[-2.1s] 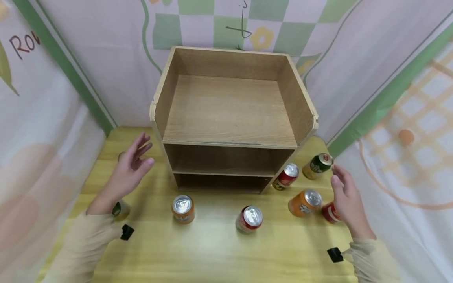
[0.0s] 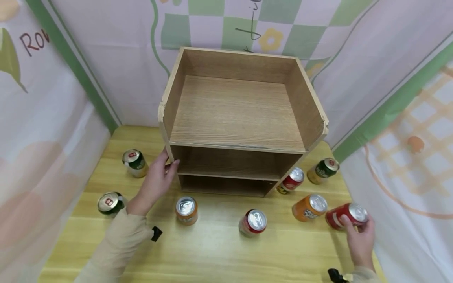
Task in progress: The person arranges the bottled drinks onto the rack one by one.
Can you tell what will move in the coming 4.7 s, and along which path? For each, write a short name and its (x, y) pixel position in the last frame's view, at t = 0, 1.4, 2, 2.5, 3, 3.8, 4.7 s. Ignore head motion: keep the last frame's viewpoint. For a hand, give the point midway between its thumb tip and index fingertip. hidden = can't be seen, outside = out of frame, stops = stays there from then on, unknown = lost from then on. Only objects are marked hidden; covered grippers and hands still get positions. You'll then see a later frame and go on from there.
red cola can with purple and blue stripes: (347, 216) (356, 214) (369, 198) (379, 187) (383, 175) (394, 147) (345, 107)
right hand: (360, 212) (371, 206) (387, 188) (396, 176) unknown

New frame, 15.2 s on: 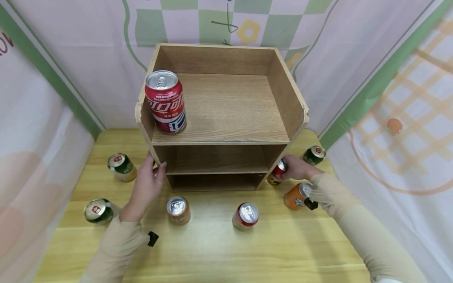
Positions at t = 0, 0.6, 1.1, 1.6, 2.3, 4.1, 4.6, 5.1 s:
red cola can with yellow and black pattern: (278, 171) (278, 171) (283, 166) (293, 156) (308, 144) hidden hidden (277, 81)
right hand: (285, 167) (287, 165) (292, 161) (304, 151) (322, 138) unknown

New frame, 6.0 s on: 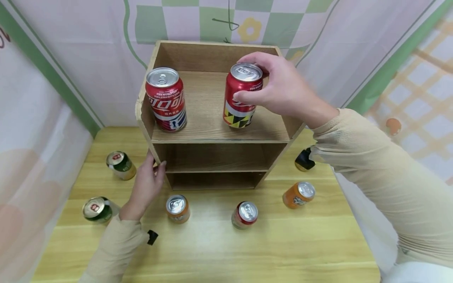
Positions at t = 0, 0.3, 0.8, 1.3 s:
red cola can with yellow and black pattern: (242, 96) (232, 100) (227, 98) (221, 99)
right hand: (245, 82) (236, 85) (231, 84) (225, 84)

